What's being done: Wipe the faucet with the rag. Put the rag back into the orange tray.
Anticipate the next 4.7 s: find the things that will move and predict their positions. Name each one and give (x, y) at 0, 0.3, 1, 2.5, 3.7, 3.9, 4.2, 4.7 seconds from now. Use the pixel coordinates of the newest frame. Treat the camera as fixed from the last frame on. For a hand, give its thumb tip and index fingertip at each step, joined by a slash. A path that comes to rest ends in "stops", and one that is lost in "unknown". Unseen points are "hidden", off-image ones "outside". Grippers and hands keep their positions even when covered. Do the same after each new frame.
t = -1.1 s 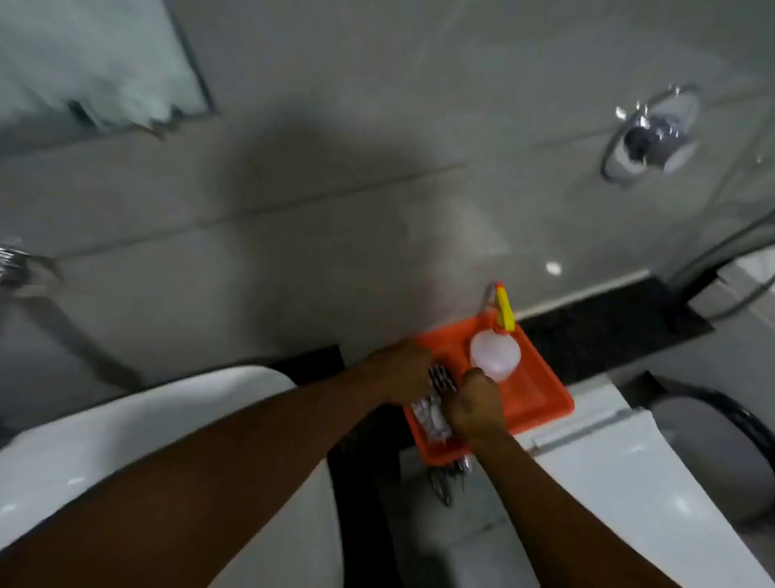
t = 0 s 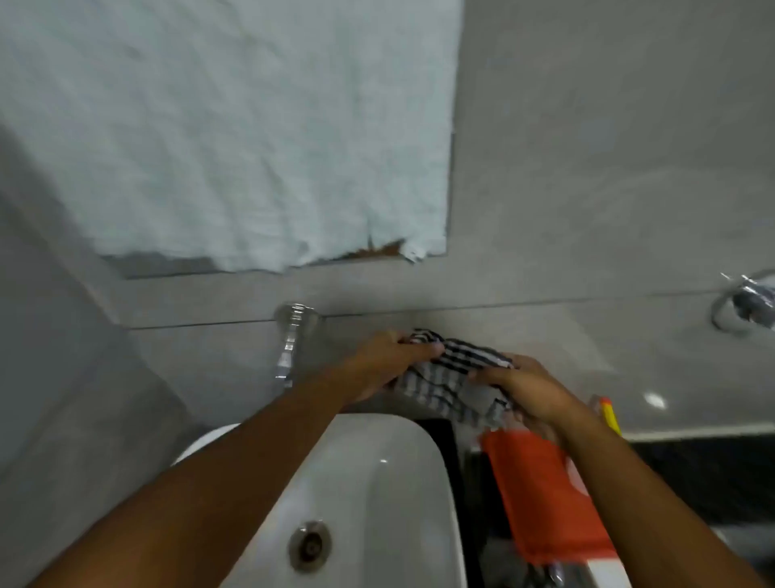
black and white checkered rag: (451, 377) (309, 333) (288, 324) (289, 401) (314, 459) (366, 456) (499, 457) (530, 493)
left hand: (442, 358)/(428, 360) (280, 317)/(248, 334) (289, 316)/(308, 320) (273, 389)/(303, 394) (316, 446)/(334, 456) (339, 449)/(361, 444) (488, 434)/(476, 410) (523, 473)/(523, 457)
right hand: (473, 382)/(461, 361) (335, 330)/(343, 322) (365, 308)/(354, 281) (371, 328)/(356, 281) (302, 448)/(307, 442) (369, 437)/(374, 438) (511, 481)/(508, 481) (539, 511)/(546, 511)

